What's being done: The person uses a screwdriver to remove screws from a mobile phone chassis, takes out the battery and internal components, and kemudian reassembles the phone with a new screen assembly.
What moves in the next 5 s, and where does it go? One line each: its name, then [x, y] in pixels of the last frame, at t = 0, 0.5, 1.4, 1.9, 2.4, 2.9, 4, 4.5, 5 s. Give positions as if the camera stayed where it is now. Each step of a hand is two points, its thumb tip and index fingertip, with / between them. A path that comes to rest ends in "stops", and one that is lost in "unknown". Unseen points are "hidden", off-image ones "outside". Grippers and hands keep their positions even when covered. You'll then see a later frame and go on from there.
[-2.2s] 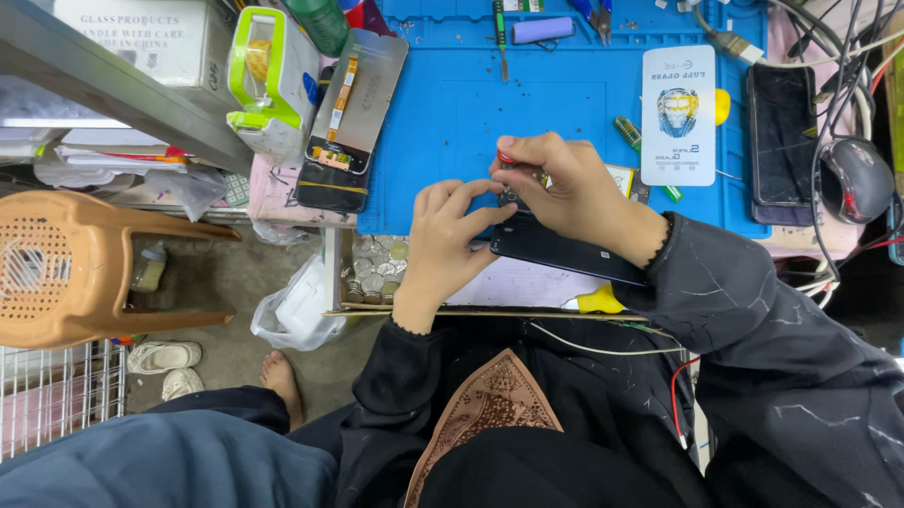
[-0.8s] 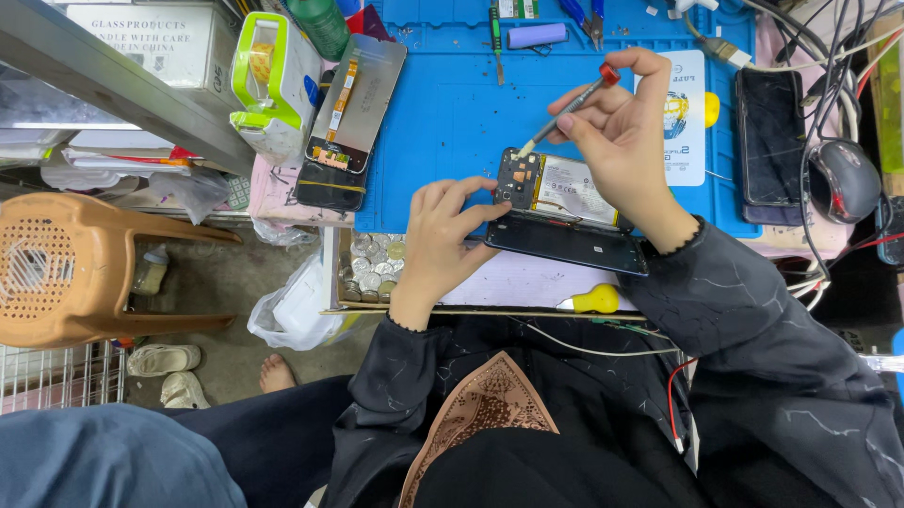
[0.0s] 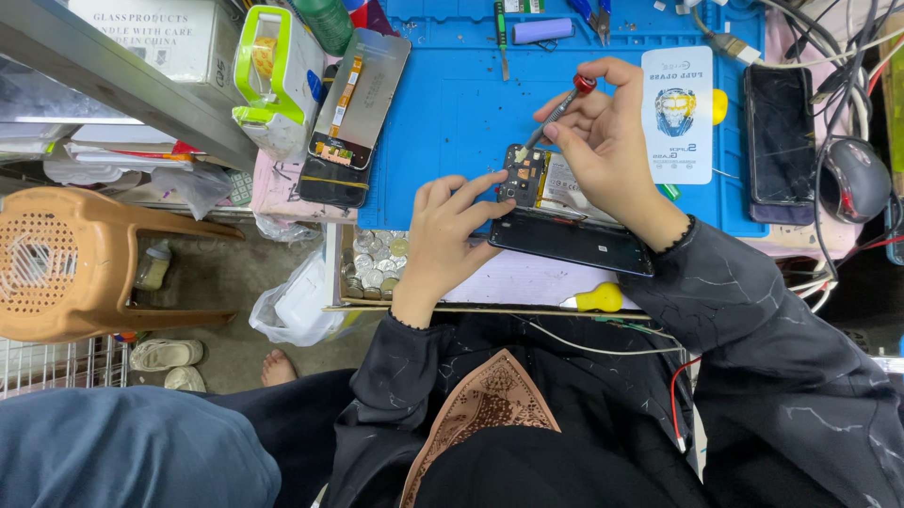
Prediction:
red-capped precision screwdriver: [558, 111] [564, 108] [561, 110] [528, 133] [520, 134] [516, 135] [514, 136] [516, 137] [552, 99]
right hand: [553, 130]/[584, 78] [556, 113]/[600, 58] [554, 110]/[595, 62] [528, 150]/[535, 107] [507, 152]/[510, 103] [516, 153]/[523, 112] [514, 153]/[525, 118] [521, 145]/[525, 100] [544, 111]/[589, 59]

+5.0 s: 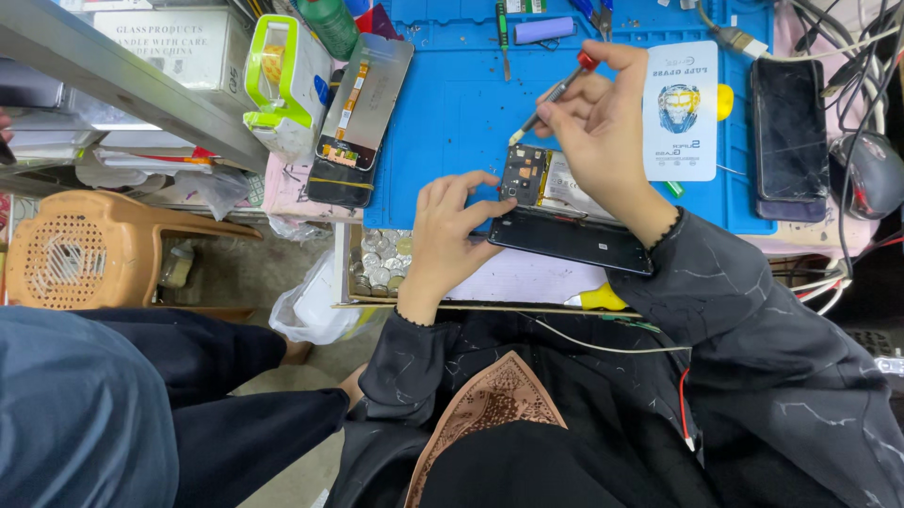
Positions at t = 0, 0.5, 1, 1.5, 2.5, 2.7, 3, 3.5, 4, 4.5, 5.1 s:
red-capped precision screwdriver: [552, 96] [538, 107] [581, 120] [546, 135] [535, 138] [527, 149] [536, 143] [536, 145] [515, 161] [506, 175] [493, 181]
right hand: [545, 108]/[588, 55] [534, 118]/[566, 65] [581, 122]/[624, 69] [545, 139]/[575, 84] [533, 150]/[558, 89] [528, 170]/[543, 113] [534, 154]/[566, 99] [533, 158]/[562, 105] [521, 177]/[523, 135] [506, 184]/[504, 157] [494, 205]/[493, 163]

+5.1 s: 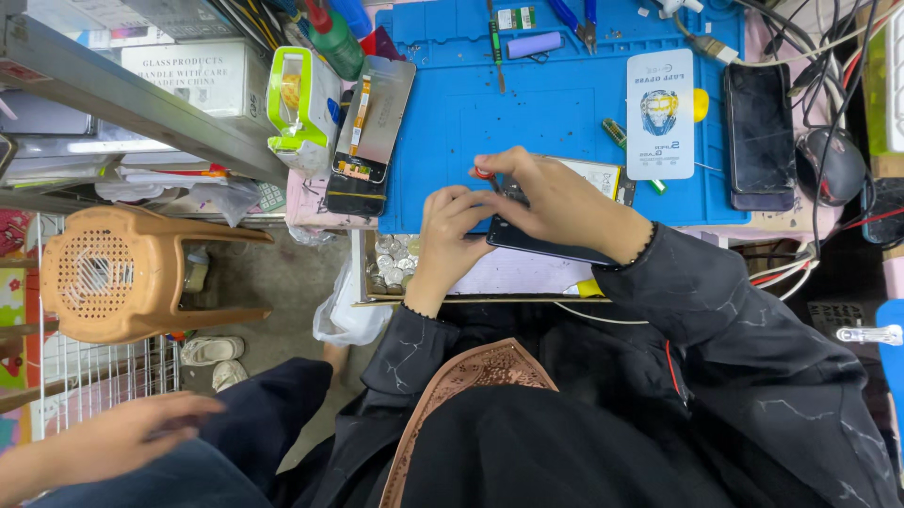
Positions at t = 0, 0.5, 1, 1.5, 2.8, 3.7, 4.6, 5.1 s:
red-capped precision screwdriver: [492, 182] [498, 169] [508, 172] [504, 174] [534, 122] [521, 127] [556, 148] [546, 156]
left hand: [502, 234]/[495, 208] [502, 231]/[497, 205] [500, 233]/[496, 205] [504, 229]/[495, 204] [505, 230]/[497, 199] [507, 233]/[492, 186] [509, 233]/[493, 183] [508, 238]/[504, 201]
right hand: [493, 203]/[491, 166] [498, 180]/[497, 151] [504, 186]/[511, 149] [504, 188]/[505, 153] [532, 134]/[559, 82] [520, 141]/[537, 87] [555, 154]/[578, 103] [547, 161]/[569, 112]

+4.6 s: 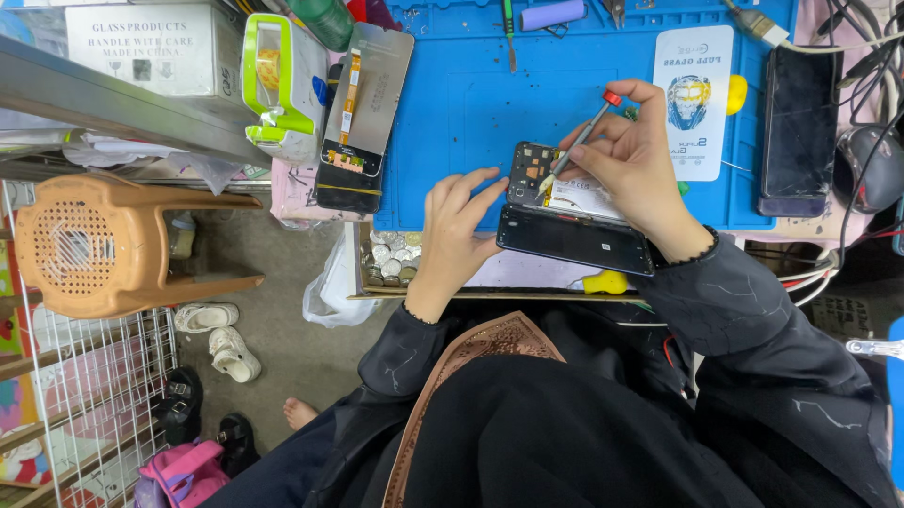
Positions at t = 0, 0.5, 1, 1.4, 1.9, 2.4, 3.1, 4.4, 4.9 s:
red-capped precision screwdriver: [579, 141] [567, 149] [564, 149] [563, 150] [565, 149] [565, 150] [533, 181] [528, 203] [529, 194]
left hand: [521, 236]/[506, 181] [519, 241]/[517, 202] stops
right hand: [577, 148]/[609, 90] [567, 154]/[597, 98] [565, 154]/[594, 97] [565, 156]/[592, 100] [565, 156]/[593, 100] [566, 158]/[596, 100] [542, 197]/[534, 172] [527, 216]/[522, 197] [522, 208]/[522, 175]

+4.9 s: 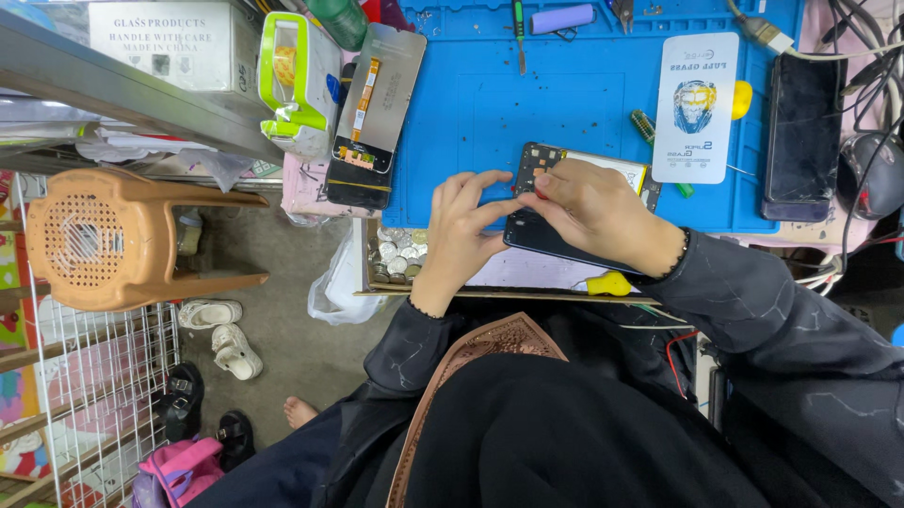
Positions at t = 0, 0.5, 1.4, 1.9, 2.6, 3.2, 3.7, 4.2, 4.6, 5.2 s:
red-capped precision screwdriver: [538, 190] [545, 186] [551, 133] [538, 128] [604, 146] [599, 147] stops
right hand: [530, 205]/[532, 171] [530, 195]/[550, 164] [554, 148]/[582, 98] [540, 138]/[567, 91] [603, 152]/[636, 107] [602, 154]/[634, 108] [597, 153]/[632, 110] [599, 152]/[635, 110] [604, 150]/[638, 107] [598, 159]/[638, 118]

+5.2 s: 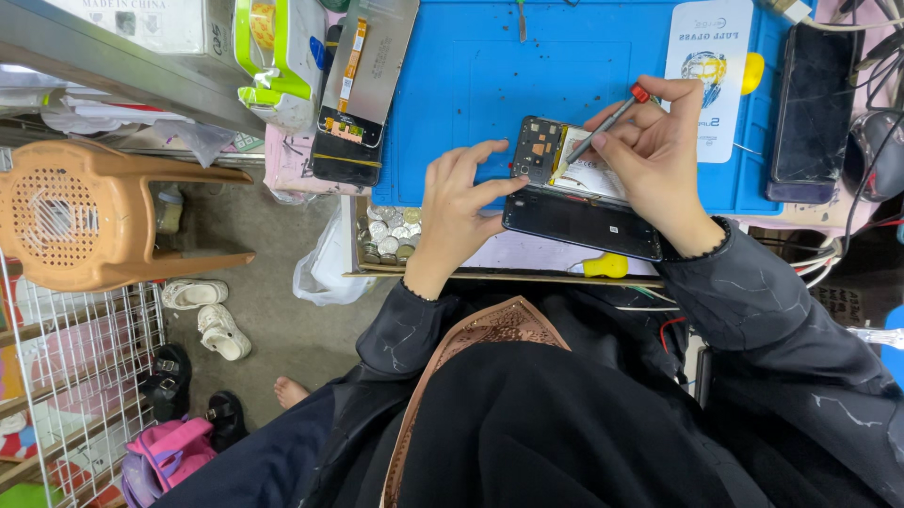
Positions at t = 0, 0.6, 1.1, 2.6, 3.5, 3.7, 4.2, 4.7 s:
red-capped precision screwdriver: [600, 130] [573, 165] [564, 184] [564, 152] [555, 165] [556, 169] [568, 135] [551, 96]
right hand: [601, 137]/[644, 93] [581, 176]/[579, 163] [573, 189]/[560, 170] [569, 185]/[592, 148] [561, 176]/[559, 154] [554, 181]/[550, 153] [565, 161]/[595, 103] [545, 111]/[585, 62]

